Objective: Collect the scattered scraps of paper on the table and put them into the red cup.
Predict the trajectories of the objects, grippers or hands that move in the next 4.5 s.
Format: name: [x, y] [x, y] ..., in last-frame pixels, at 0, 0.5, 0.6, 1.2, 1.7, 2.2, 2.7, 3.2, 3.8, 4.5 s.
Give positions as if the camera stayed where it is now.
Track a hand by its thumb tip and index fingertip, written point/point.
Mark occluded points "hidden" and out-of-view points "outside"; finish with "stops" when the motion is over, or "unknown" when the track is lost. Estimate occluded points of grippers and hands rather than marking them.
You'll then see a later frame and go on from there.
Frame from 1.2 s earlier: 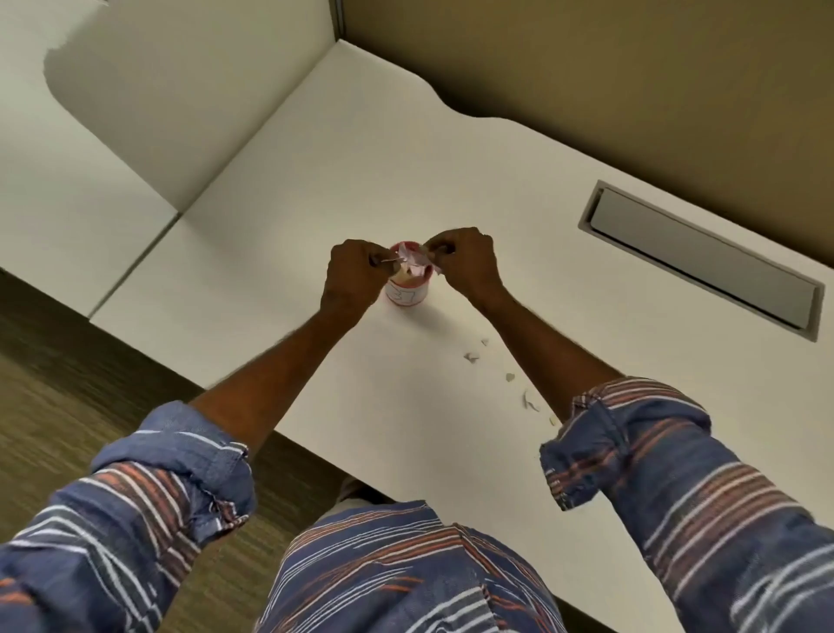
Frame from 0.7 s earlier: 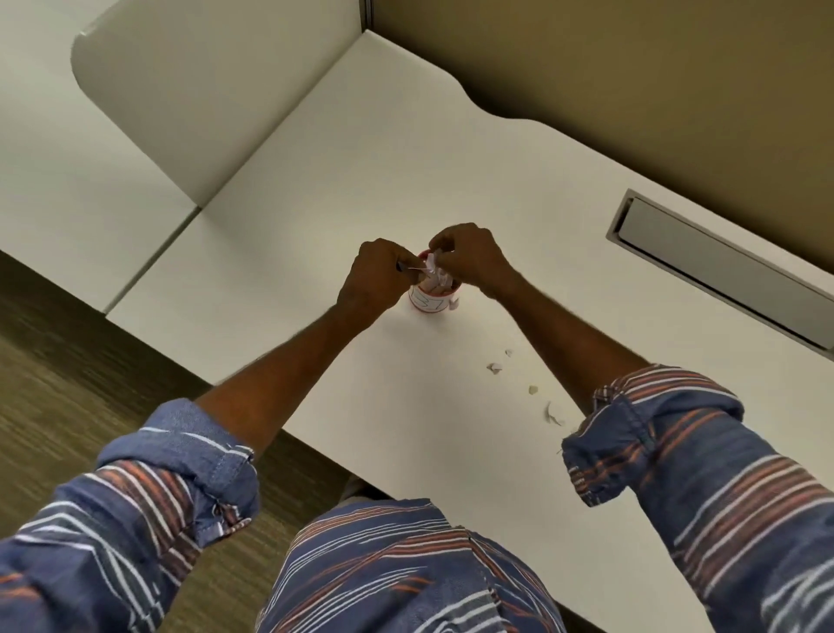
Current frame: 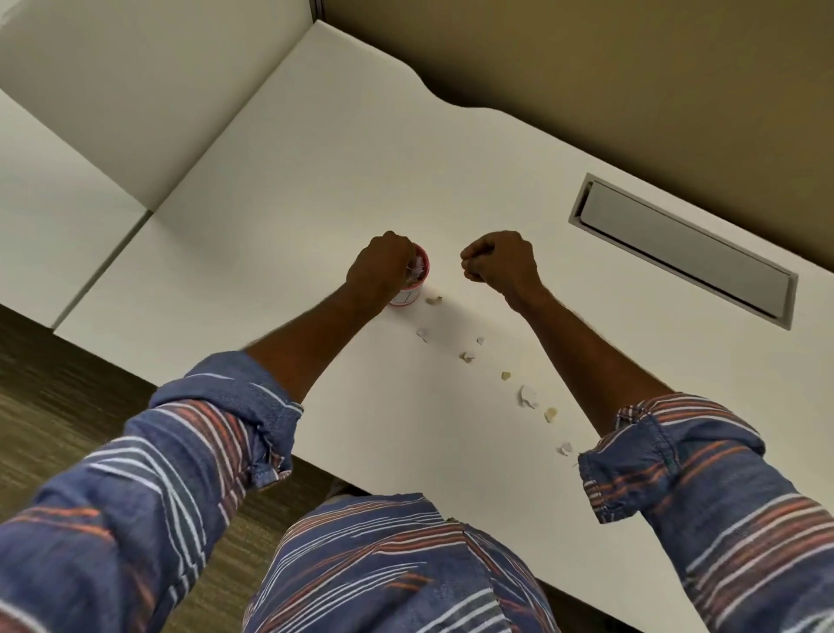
tan crumpled paper scrap: [434, 300] [434, 300] [434, 300] [434, 300] [434, 300] [477, 387] hidden hidden hidden hidden
large white paper scrap: [526, 397] [526, 397] [526, 397] [526, 397] [526, 397] [526, 397] [526, 397] [526, 397] [507, 434] [495, 346]
white crumpled paper scrap: [564, 449] [564, 449] [564, 449] [564, 449] [564, 449] [564, 449] [564, 449] [584, 428] hidden hidden
left hand: [417, 272]/[409, 267] [405, 255]/[412, 244] [406, 256]/[411, 250] [404, 262]/[401, 248] [452, 359]/[453, 337] [445, 367]/[451, 339] [479, 355]/[485, 344] [483, 349]/[478, 348] [465, 358]/[462, 352] [421, 317]/[421, 308]
right hand: [470, 268]/[469, 263] [422, 331]/[440, 291] [414, 339]/[438, 290] [469, 379]/[453, 359] [543, 431]/[592, 433] [487, 399]/[487, 373] [477, 428]/[464, 401] [504, 442]/[548, 401] [500, 454]/[490, 426] [484, 329]/[484, 316]

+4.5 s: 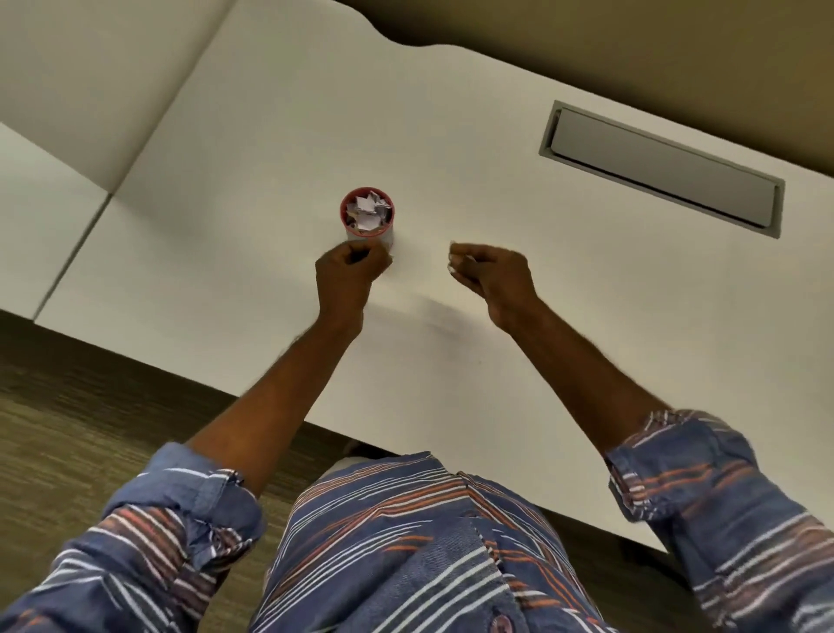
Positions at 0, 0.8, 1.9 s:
large white paper scrap: [452, 268] [340, 191] hidden
left hand: [387, 258]/[385, 249] [354, 198]/[351, 196] [375, 217]/[379, 205]
right hand: [452, 264]/[452, 252] [385, 198]/[376, 193] [397, 205]/[383, 208]

